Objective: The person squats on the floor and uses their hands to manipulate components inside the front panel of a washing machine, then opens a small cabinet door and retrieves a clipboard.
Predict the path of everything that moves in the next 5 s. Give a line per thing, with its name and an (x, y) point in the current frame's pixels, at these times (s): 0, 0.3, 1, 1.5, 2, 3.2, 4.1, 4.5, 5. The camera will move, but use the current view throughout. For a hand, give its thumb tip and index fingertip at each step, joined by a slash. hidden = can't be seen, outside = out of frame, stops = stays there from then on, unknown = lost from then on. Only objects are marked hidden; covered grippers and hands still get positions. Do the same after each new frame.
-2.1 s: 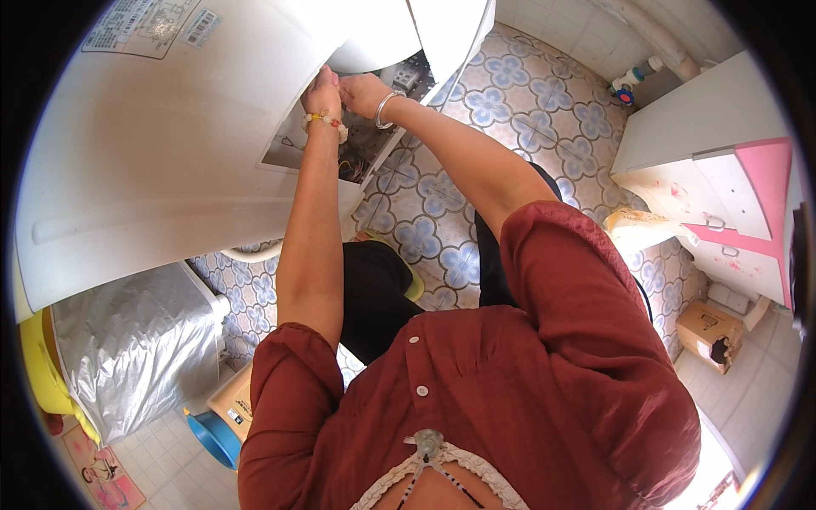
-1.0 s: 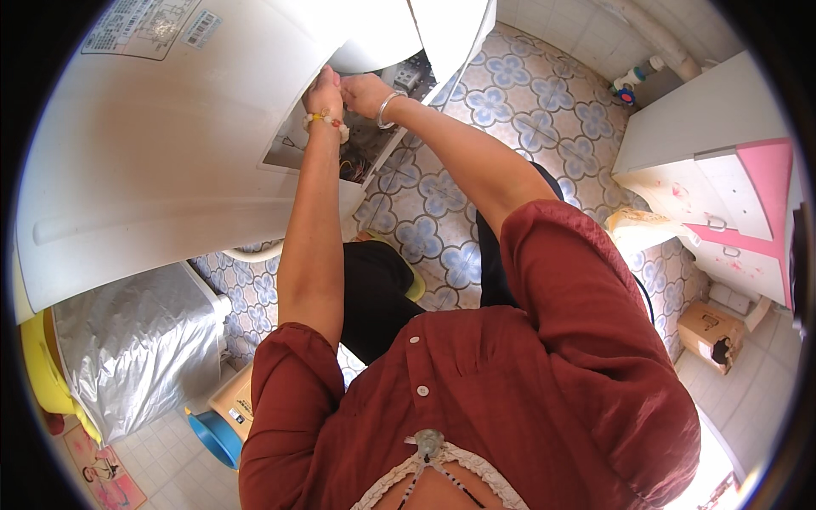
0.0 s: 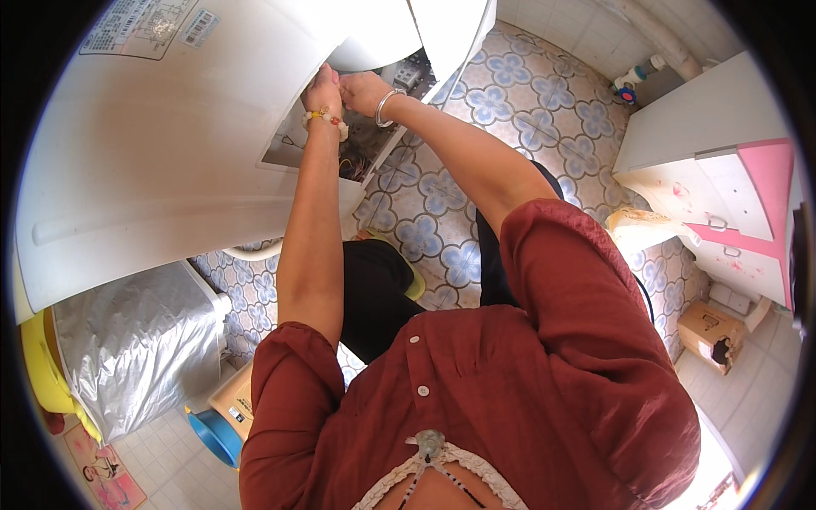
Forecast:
left hand: (324, 66)/(330, 75) (324, 66)/(329, 74) (325, 66)/(333, 79) (321, 64)/(335, 74) (323, 63)/(333, 81) (323, 62)/(330, 79) (350, 108)/(347, 105) (425, 172)/(424, 163) (464, 245)/(461, 240)
right hand: (340, 91)/(344, 94) (338, 91)/(344, 94) (343, 94)/(342, 95) (338, 91)/(342, 95) (338, 91)/(340, 94) (339, 91)/(342, 96) (395, 112)/(397, 107) (477, 94)/(481, 97) (557, 126)/(554, 128)

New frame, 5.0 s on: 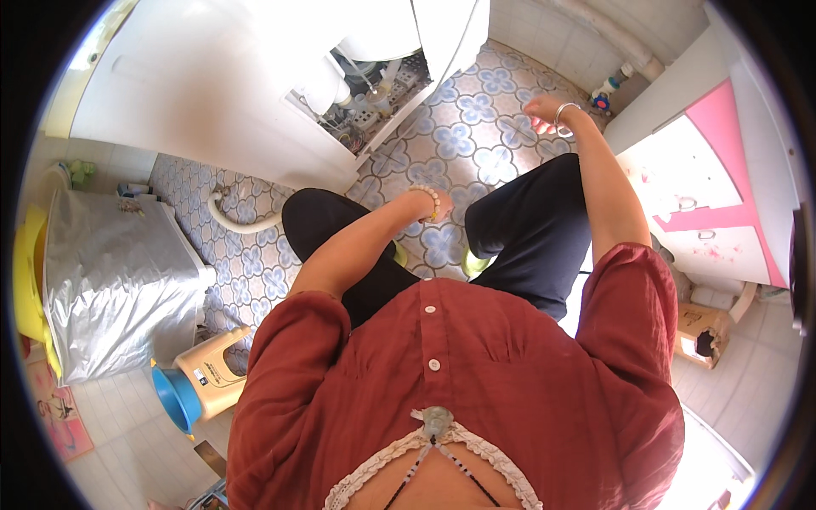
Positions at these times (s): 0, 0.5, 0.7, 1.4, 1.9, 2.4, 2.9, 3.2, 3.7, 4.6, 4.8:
left hand: (444, 214)/(441, 212) (442, 214)/(436, 212) (444, 213)/(440, 211) (441, 210)/(439, 210) (418, 118)/(415, 114) (363, 56)/(364, 56) (342, 64)/(356, 68) (340, 61)/(350, 71) (346, 53)/(354, 61) stops
right hand: (528, 112)/(527, 116) (521, 112)/(522, 117) (522, 113)/(522, 118) (517, 115)/(518, 119) (498, 113)/(500, 117) (389, 86)/(390, 86) (355, 85)/(355, 87) (351, 85)/(354, 87) stops

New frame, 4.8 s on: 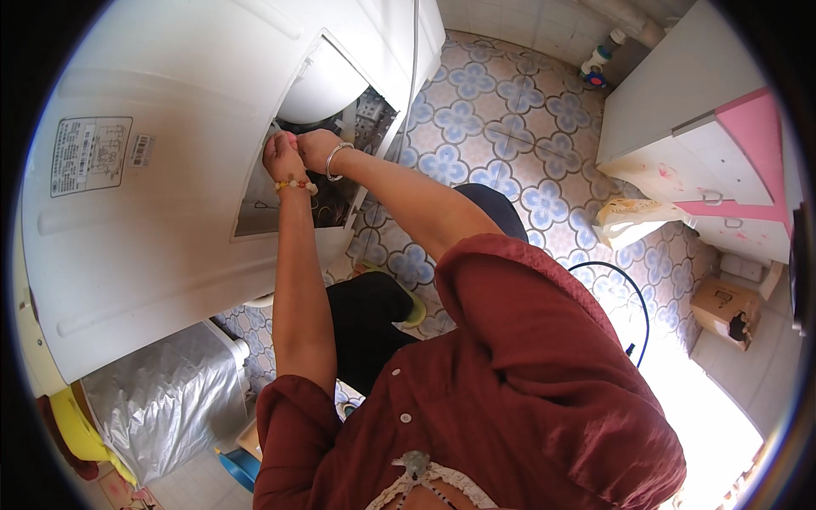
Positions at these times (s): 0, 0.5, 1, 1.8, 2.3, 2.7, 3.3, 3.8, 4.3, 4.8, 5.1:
cream plastic cover panel: (632, 219) (632, 219) (632, 219) (632, 219) (632, 219) (635, 228) (660, 238) (700, 266) stops
short white cabinet door: (659, 171) (659, 171) (659, 171) (659, 171) (659, 171) (659, 171) (659, 171) (659, 171) (669, 173) (661, 206) (656, 188)
left hand: (278, 132)/(290, 139) (278, 133)/(291, 138) (277, 133)/(291, 137) (311, 158)/(308, 154) (324, 290)/(331, 280) (325, 285)/(337, 285) (329, 289)/(340, 291) (333, 287)/(339, 286) (366, 262)/(365, 246) (481, 199)/(488, 182) (554, 197)/(562, 182)
right hand: (300, 155)/(304, 155) (299, 155)/(303, 154) (298, 153)/(303, 153) (351, 150)/(367, 152) (591, 172)/(584, 168) (658, 205)/(656, 192) (694, 234)/(690, 232) (724, 232)/(722, 223) (700, 192)/(697, 194) (653, 248)/(662, 238) (643, 233)/(649, 225)

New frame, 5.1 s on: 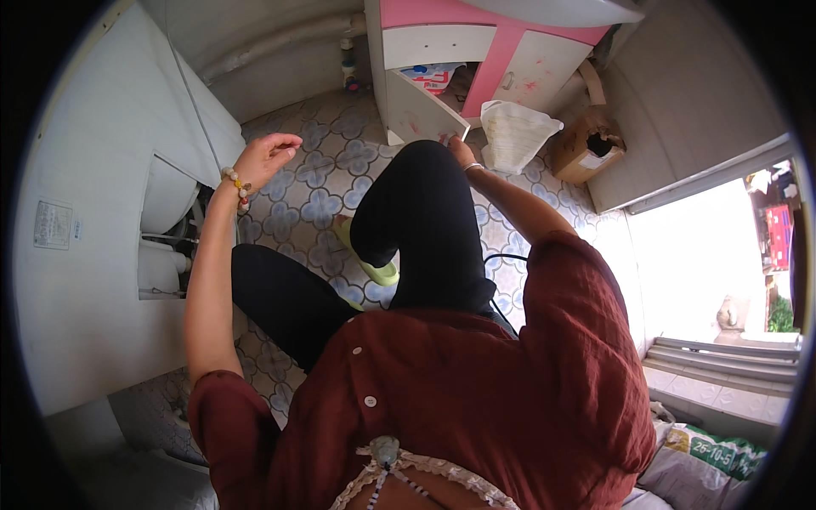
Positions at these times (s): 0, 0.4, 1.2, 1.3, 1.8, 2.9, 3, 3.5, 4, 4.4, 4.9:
cream plastic cover panel: (515, 135) (515, 135) (515, 146) (512, 144) (503, 143) (540, 153) (544, 159) (547, 182) stops
short white cabinet door: (422, 112) (423, 121) (411, 110) (410, 105) (411, 90) (412, 120) (412, 120) (409, 120) (406, 119) (417, 118) (415, 117)
tall white cabinet door with hinges: (541, 74) (541, 74) (541, 74) (541, 74) (541, 74) (541, 74) (541, 74) (541, 74) (541, 76) (571, 99) (569, 102)
left hand: (292, 151)/(299, 142) (398, 117)/(399, 102) (422, 149)/(417, 141) (427, 139)/(426, 131) (441, 129)/(446, 125) (404, 123)/(399, 115) (405, 122)/(402, 115) (404, 124)/(400, 115) (405, 132)/(390, 114) (414, 133)/(395, 115) (414, 133)/(398, 113)
right hand: (441, 150)/(445, 142) (473, 168)/(452, 164) (543, 137)/(547, 138) (541, 138)/(545, 139) (531, 137)/(538, 141) (561, 156)/(560, 158) (567, 163)/(567, 165) (578, 141)/(579, 138) (511, 85)/(513, 88) (553, 122)/(552, 121) (557, 133)/(554, 130)

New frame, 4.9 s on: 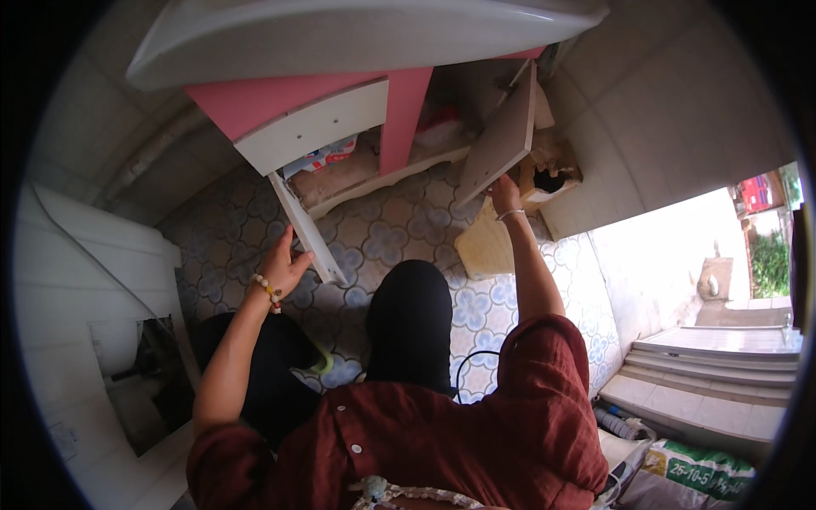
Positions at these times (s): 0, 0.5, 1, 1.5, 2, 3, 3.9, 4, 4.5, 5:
tall white cabinet door with hinges: (502, 138) (504, 139) (507, 140) (505, 138) (505, 139) (507, 140) (515, 140) (501, 138) (517, 148) (523, 159)
right hand: (491, 177)/(487, 172) (489, 178)/(487, 169) (490, 176)/(487, 169) (490, 175)/(485, 169) (491, 175)/(485, 170) (491, 175)/(487, 169) (498, 177)/(493, 170) (493, 176)/(488, 171) (502, 184)/(507, 174) (501, 187)/(506, 180)

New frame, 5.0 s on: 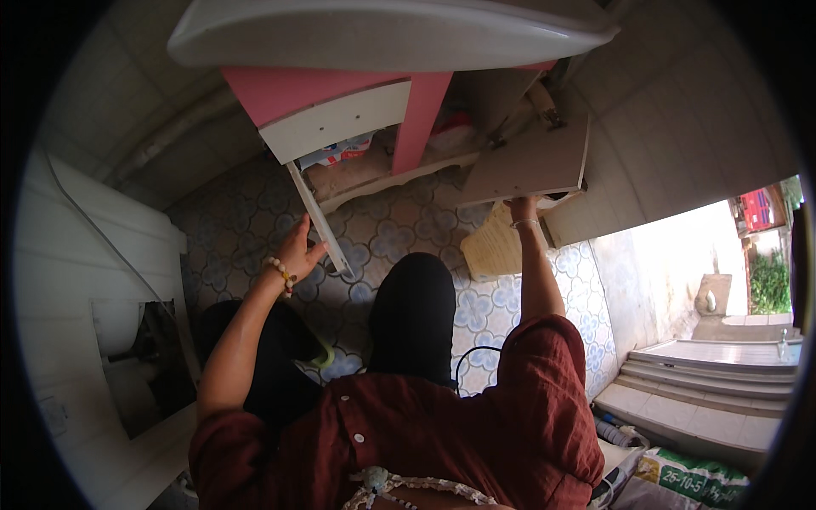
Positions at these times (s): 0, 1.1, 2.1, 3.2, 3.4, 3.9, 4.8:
tall white cabinet door with hinges: (530, 166) (531, 167) (499, 186) (464, 217) (454, 218) (449, 220) (487, 252)
right hand: (508, 192)/(513, 185) (503, 198)/(511, 187) (556, 180)/(528, 165) (464, 258)/(476, 233) (448, 268)/(463, 236) (436, 273)/(453, 242) (538, 251)/(535, 247)

